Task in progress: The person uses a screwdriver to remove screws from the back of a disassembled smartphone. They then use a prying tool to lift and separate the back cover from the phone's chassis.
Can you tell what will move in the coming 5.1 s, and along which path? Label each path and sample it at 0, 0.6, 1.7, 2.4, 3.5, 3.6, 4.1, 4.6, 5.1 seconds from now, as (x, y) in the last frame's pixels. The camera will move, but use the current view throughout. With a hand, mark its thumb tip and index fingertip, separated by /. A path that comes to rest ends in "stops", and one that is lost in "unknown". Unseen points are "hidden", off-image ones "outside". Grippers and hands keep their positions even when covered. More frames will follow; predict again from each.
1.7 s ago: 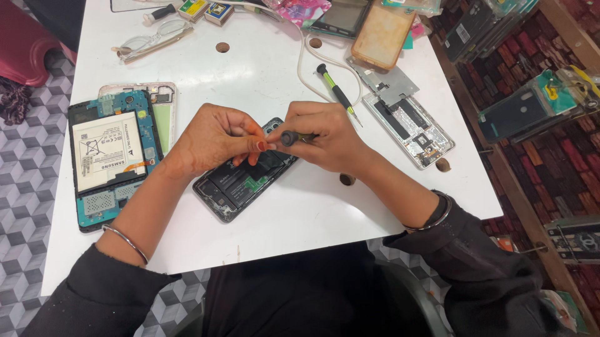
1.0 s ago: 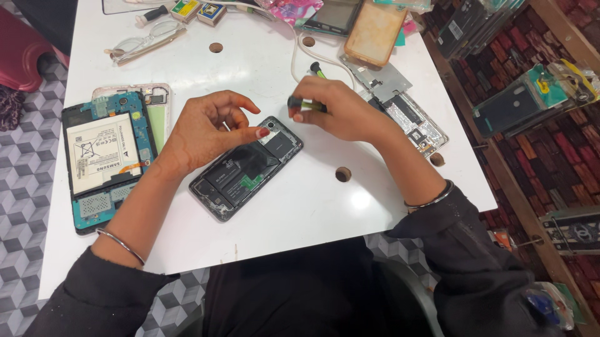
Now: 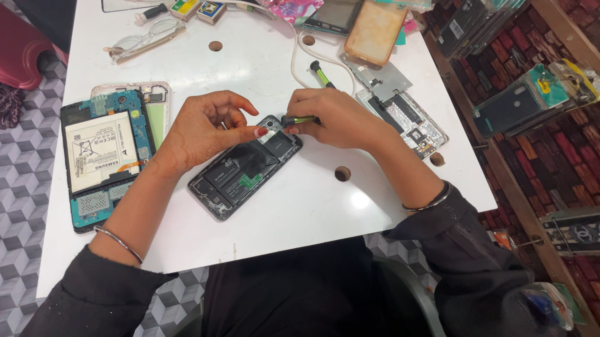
black and green precision screwdriver: (300, 120) (301, 121) (304, 85) (301, 95) (296, 99) (296, 99) (293, 100) stops
left hand: (264, 136)/(255, 119) (264, 135)/(255, 119) (262, 136)/(255, 121) (263, 137)/(255, 121) (232, 98)/(233, 94) (235, 104)/(234, 102) (251, 128)/(246, 101) (255, 153)/(244, 114) (257, 143)/(244, 115)
right hand: (295, 132)/(293, 126) (295, 135)/(298, 128) (297, 93)/(284, 81) (303, 86)/(310, 63) (302, 91)/(297, 72) (301, 91)/(297, 71) (296, 102)/(291, 72) (296, 103)/(291, 73) (304, 98)/(291, 71)

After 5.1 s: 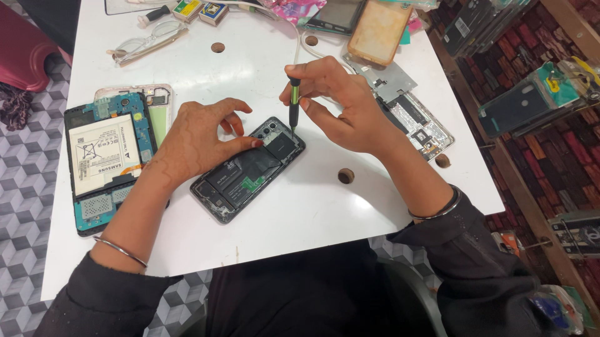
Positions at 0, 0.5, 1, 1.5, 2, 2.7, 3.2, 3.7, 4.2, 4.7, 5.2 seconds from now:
left hand: (260, 145)/(248, 116) (256, 186)/(256, 115) (257, 187)/(256, 103) (258, 189)/(255, 101) (258, 190)/(254, 102) (259, 187)/(253, 106) (258, 187)/(252, 106) (257, 188)/(252, 106) (258, 187)/(252, 106) (258, 186)/(253, 108) (262, 169)/(241, 104)
right hand: (307, 100)/(294, 73) (305, 95)/(304, 73) (301, 91)/(306, 70) (300, 94)/(305, 75) (303, 97)/(311, 83) (301, 95)/(314, 80) (297, 101)/(316, 78) (292, 108)/(314, 84) (296, 95)/(314, 83) (294, 106)/(319, 75) (289, 114)/(309, 88)

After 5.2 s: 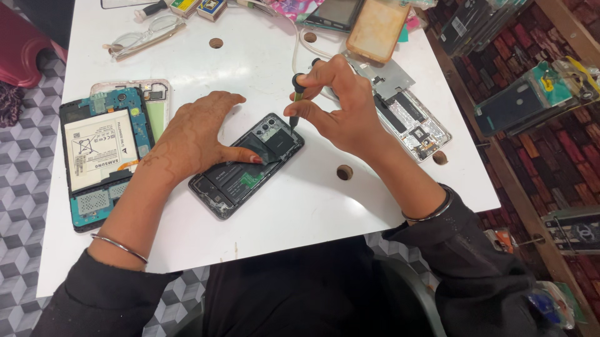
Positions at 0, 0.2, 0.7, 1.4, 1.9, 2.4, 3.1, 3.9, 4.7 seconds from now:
black and green precision screwdriver: (297, 100) (298, 99) (314, 89) (310, 92) (300, 101) (301, 101) (305, 98) stops
left hand: (260, 167)/(239, 101) (261, 167)/(240, 101) (236, 119)/(238, 110) (235, 113)/(232, 115) stops
right hand: (287, 111)/(308, 85) (284, 118)/(312, 83) (296, 88)/(335, 58) (312, 79)/(327, 67) (301, 94)/(319, 78) (302, 91)/(319, 74) (303, 88)/(323, 70) stops

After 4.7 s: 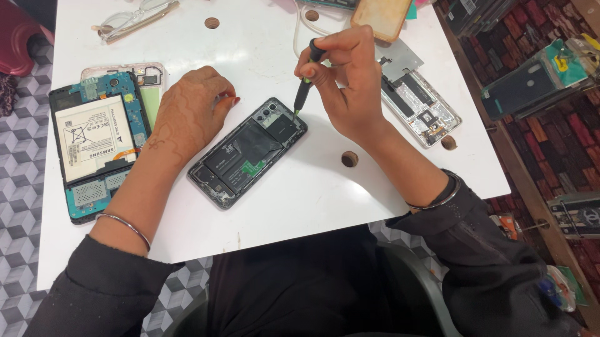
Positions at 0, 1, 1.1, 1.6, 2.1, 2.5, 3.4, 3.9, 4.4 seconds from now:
black and green precision screwdriver: (307, 78) (309, 75) (309, 75) (301, 81) (306, 81) (318, 89) (309, 87) (303, 84) (305, 89)
left hand: (233, 99)/(230, 100) (235, 101)/(231, 102) (234, 101)/(231, 102) (234, 100)/(232, 101) (236, 104)/(237, 102) (247, 112)/(247, 109) (296, 149)/(298, 123) stops
right hand: (305, 68)/(326, 46) (308, 61)/(329, 46) (307, 62)/(329, 47) (302, 78)/(312, 55) (302, 96)/(317, 63) (312, 108)/(326, 71) (302, 105)/(319, 87) (307, 103)/(307, 72) (295, 112)/(307, 79)

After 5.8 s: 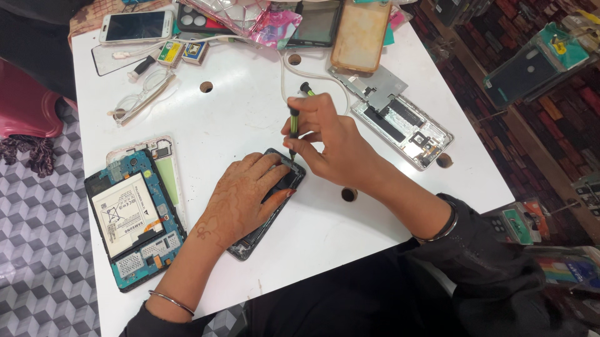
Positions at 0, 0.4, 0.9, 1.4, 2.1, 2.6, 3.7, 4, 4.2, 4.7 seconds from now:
black and green precision screwdriver: (293, 128) (278, 153) (285, 146) (293, 144) (290, 144) (282, 142) (278, 144) stops
left hand: (289, 196)/(286, 171) (287, 196)/(286, 172) (282, 185)/(284, 169) (241, 162)/(244, 155) (221, 157)/(219, 149) (231, 157)/(230, 154) (233, 157)/(227, 154) (235, 156)/(231, 156) (233, 156)/(230, 155) (230, 160)/(226, 161)
right hand: (289, 143)/(293, 104) (286, 161)/(283, 147) (286, 160)/(291, 135) (290, 149)/(296, 128) (284, 146)/(287, 123) (273, 158)/(280, 129) (279, 145)/(276, 126) (274, 153)/(278, 130) (279, 148)/(281, 130) (278, 153)/(277, 131)

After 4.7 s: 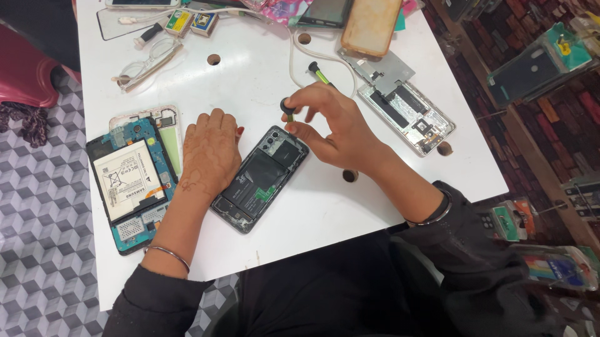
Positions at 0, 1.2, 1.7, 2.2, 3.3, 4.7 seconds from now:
black and green precision screwdriver: (290, 117) (304, 117) (295, 126) (297, 119) (291, 119) (301, 113)
left hand: (236, 134)/(232, 134) (245, 132)/(235, 133) (246, 132)/(236, 133) (246, 132)/(236, 133) (246, 132)/(237, 132) (287, 173)/(285, 163)
right hand: (289, 126)/(292, 102) (297, 127)/(323, 108) (298, 126)/(305, 114) (291, 130)/(311, 107) (295, 117)/(299, 104) (289, 124)/(313, 95)

